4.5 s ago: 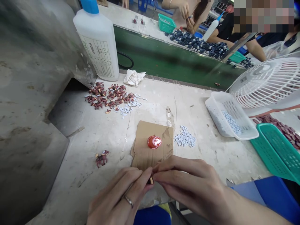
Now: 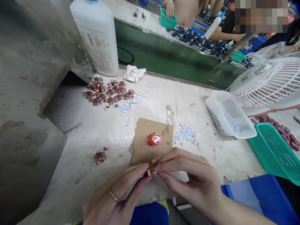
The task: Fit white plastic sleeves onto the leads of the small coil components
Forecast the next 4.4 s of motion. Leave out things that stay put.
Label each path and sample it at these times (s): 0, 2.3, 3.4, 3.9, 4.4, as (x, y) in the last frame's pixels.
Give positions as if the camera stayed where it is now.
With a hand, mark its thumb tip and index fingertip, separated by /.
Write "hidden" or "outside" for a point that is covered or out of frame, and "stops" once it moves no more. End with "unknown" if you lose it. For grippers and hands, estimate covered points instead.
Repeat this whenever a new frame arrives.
small maroon component: (148, 173) (204, 75) stops
tiny white plastic sleeve: hidden (176, 143) (161, 139) (161, 165) (151, 181)
right hand: (161, 176)/(155, 175) (182, 145)/(177, 145) (169, 140)/(163, 142) (170, 165)/(163, 167) (160, 182)/(151, 187)

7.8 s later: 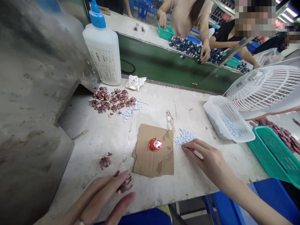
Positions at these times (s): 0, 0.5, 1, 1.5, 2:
small maroon component: hidden hidden (136, 183) (146, 178) (150, 179)
tiny white plastic sleeve: (182, 146) (165, 145) (161, 144) (162, 159) (152, 175)
right hand: (187, 149)/(183, 149) (171, 147)/(168, 149) (168, 147)/(161, 146) (167, 161)/(162, 161) (159, 181)/(151, 178)

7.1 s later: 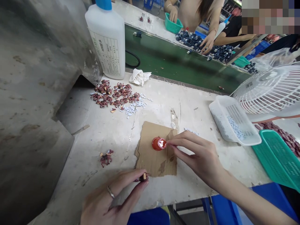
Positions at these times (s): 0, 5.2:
small maroon component: (143, 178) (215, 85)

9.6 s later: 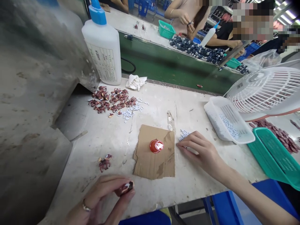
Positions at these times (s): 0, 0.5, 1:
tiny white plastic sleeve: (177, 145) (163, 145) (166, 145)
right hand: (183, 148)/(177, 147) (169, 147)/(163, 147) (172, 149)/(167, 149)

